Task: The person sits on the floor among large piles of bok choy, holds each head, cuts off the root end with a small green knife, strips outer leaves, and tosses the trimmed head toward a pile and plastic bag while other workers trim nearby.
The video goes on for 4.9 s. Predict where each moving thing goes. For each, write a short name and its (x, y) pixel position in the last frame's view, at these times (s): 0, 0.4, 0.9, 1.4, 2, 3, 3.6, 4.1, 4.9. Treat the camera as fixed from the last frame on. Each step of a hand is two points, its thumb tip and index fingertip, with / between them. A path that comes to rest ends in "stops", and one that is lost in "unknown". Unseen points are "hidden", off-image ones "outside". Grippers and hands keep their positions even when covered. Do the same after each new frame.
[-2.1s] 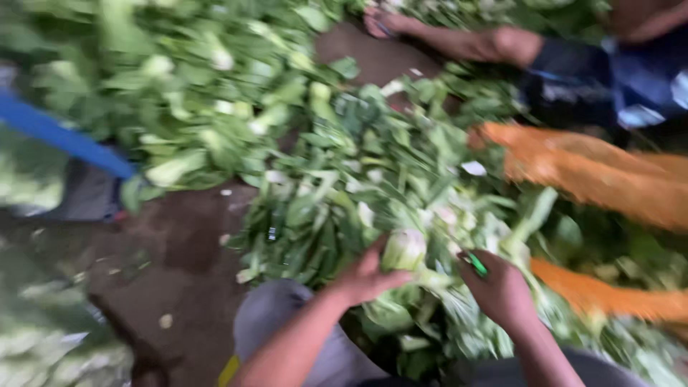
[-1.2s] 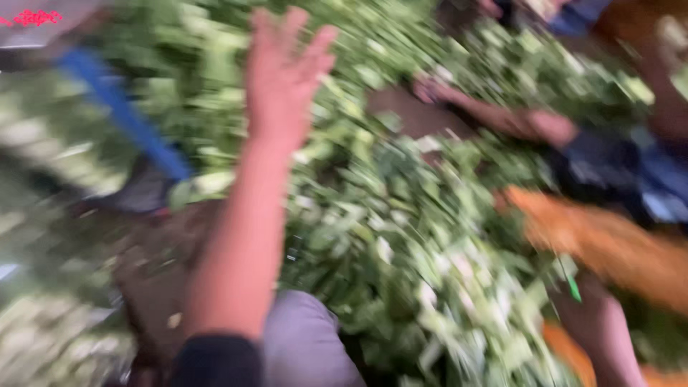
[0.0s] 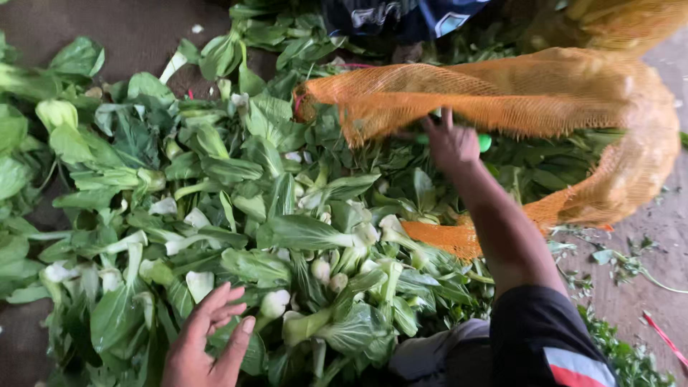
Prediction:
small green-handled knife: (457, 141) (450, 129) (484, 153) (490, 210) (319, 356) outside outside (291, 386) outside
bunch of bok choy: hidden hidden (431, 157) (421, 241) outside hidden hidden hidden hidden
left hand: (247, 323)/(225, 283) (257, 289)/(237, 256) (252, 316)/(235, 274) outside outside/(178, 376) outside outside outside outside
right hand: (441, 145)/(424, 110) (429, 148)/(404, 131) (441, 145)/(438, 142) (471, 245)/(454, 199) (308, 354)/(290, 337) outside outside outside/(293, 382) outside

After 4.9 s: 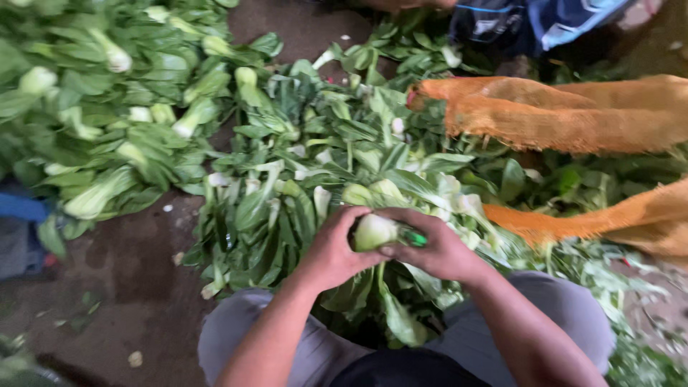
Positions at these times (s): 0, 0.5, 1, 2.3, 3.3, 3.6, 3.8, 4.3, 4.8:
small green-handled knife: (411, 236) (445, 216) (477, 197) (491, 205) (507, 175) (420, 228) (396, 240) (386, 246) (411, 241)
bok choy head: (373, 236) (382, 252) hidden hidden hidden hidden hidden hidden hidden
bok choy head: hidden hidden hidden (383, 147) (364, 87) (336, 191) (346, 223) (348, 234) (365, 261)
left hand: (385, 256)/(366, 212) (364, 236)/(371, 228) outside (395, 175)/(367, 160) (338, 99)/(317, 79) (348, 209)/(319, 172) (365, 236)/(334, 197) (373, 252)/(337, 214) (382, 272)/(354, 242)
right hand: (393, 251)/(386, 215) (452, 210)/(459, 179) (464, 205)/(473, 178) (486, 211)/(496, 184) (491, 180)/(495, 162) (427, 235)/(416, 205) (407, 248)/(394, 217) (401, 255)/(383, 225) (417, 245)/(410, 223)

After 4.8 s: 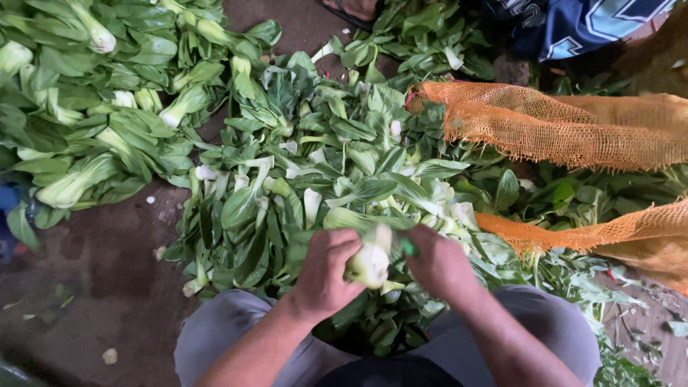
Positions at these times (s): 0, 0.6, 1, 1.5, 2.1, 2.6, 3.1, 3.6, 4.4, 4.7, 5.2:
small green-handled knife: (406, 246) (450, 189) (387, 226) (425, 215) (418, 207) (398, 233) (402, 232) (407, 225) (387, 251) (409, 233) (418, 206)
bok choy head: (368, 264) (340, 248) (360, 238) (380, 233) (344, 270) (364, 251) (376, 264) (379, 243) (356, 246) (355, 248) (354, 252)
left hand: (382, 274)/(360, 248) (327, 207)/(335, 204) (339, 222)/(336, 222) (304, 191)/(279, 163) (358, 254)/(356, 222) (365, 253)/(366, 235) (343, 235)/(347, 221) (315, 212)/(302, 193) (368, 262)/(350, 230) (368, 266)/(352, 233) (335, 243)/(344, 237)
right hand: (412, 250)/(406, 230) (425, 192)/(420, 185) (371, 238)/(372, 218) (399, 226)/(393, 215) (414, 215)/(417, 188) (376, 267)/(367, 234) (385, 265)/(374, 245) (391, 249)/(378, 228) (394, 262)/(383, 233) (402, 239)/(407, 225) (403, 211)/(405, 203)

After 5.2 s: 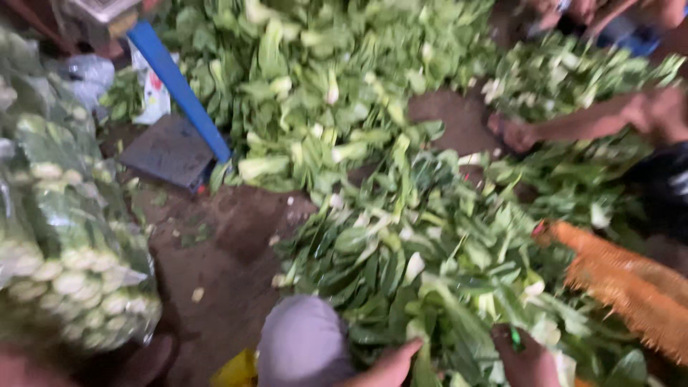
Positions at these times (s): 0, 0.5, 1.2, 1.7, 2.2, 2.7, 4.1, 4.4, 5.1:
small green-handled knife: (515, 336) (615, 368) (615, 371) (559, 361) (473, 343) (527, 317) (573, 329) (587, 309) (645, 385)
bok choy head: hidden hidden (465, 339) (432, 266) (465, 312) (462, 322) (428, 347) hidden hidden
left hand: (424, 319)/(431, 321) (476, 165)/(476, 132) (423, 312)/(448, 286) (427, 255)/(409, 216) (463, 336)/(460, 284) (467, 337)/(455, 286) (380, 289)/(398, 294) outside (445, 319)/(449, 299)
right hand: (497, 332)/(502, 326) (584, 350)/(590, 345) (601, 366)/(614, 356) (544, 359)/(552, 344) (487, 364)/(489, 331) (523, 337)/(529, 322) (548, 324)/(570, 298) (561, 303)/(585, 286) (619, 366)/(644, 351)

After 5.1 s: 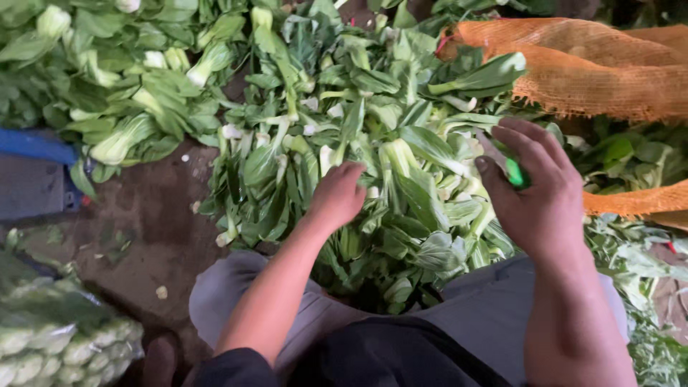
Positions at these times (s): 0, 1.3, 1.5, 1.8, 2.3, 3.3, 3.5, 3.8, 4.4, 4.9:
small green-handled knife: (505, 163) (433, 129) (453, 122) (411, 184) (368, 210) (374, 217) (414, 162) (404, 183) (396, 174) (385, 190)
bok choy head: (411, 183) (413, 147) (405, 127) (345, 172) (335, 193) (337, 213) (308, 231) (326, 209) (317, 232) (328, 197)
left hand: (364, 186)/(363, 165) (360, 143)/(344, 135) (371, 154)/(357, 125) (360, 192)/(354, 146) (357, 214)/(333, 174) (353, 236)/(349, 193) (330, 202)/(342, 173) (305, 179)/(326, 146) (346, 208)/(344, 178) (326, 170)/(329, 154)
right hand: (482, 158)/(498, 132) (419, 148)/(439, 138) (431, 141)/(441, 120) (391, 192)/(391, 166) (392, 217)/(372, 185) (376, 227)/(352, 182) (402, 182)/(395, 131) (375, 193)/(381, 157) (393, 193)/(384, 145) (363, 205)/(371, 152)

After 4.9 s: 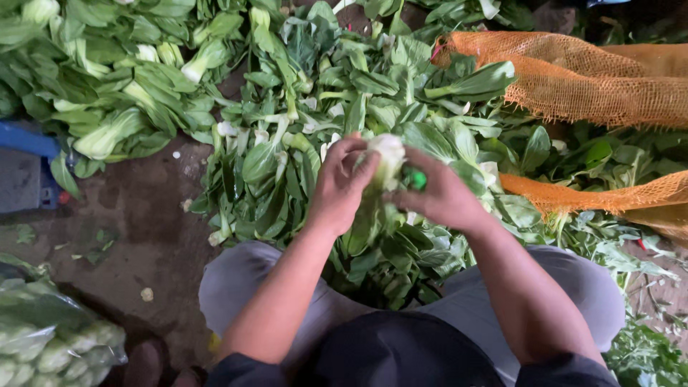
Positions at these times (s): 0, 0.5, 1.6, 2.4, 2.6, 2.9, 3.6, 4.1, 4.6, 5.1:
small green-handled knife: (415, 178) (458, 157) (397, 201) (396, 194) (410, 184) (421, 172) (405, 187) (440, 151) (437, 243) (423, 190)
bok choy head: (378, 177) (388, 76) stops
bok choy head: hidden (348, 227) (367, 187) (369, 189) (383, 201) (395, 198) (381, 205) (373, 216) hidden hidden
bok choy head: hidden hidden hidden hidden hidden hidden hidden hidden (378, 231) (383, 205)
left hand: (363, 158)/(361, 145) (361, 261)/(344, 227) (372, 202)/(353, 171) (382, 200)/(369, 178) (363, 193)/(363, 181) (355, 158)/(334, 124) (389, 204)/(384, 181) (322, 162)/(352, 151) unknown
right hand: (396, 192)/(400, 144) (433, 160)/(443, 136) (420, 213)/(403, 177) (381, 214)/(377, 169) (383, 207)/(384, 177) (397, 202)/(402, 174) (411, 200)/(402, 172) (433, 165)/(444, 133) (394, 255)/(386, 226) (403, 218)/(397, 198)

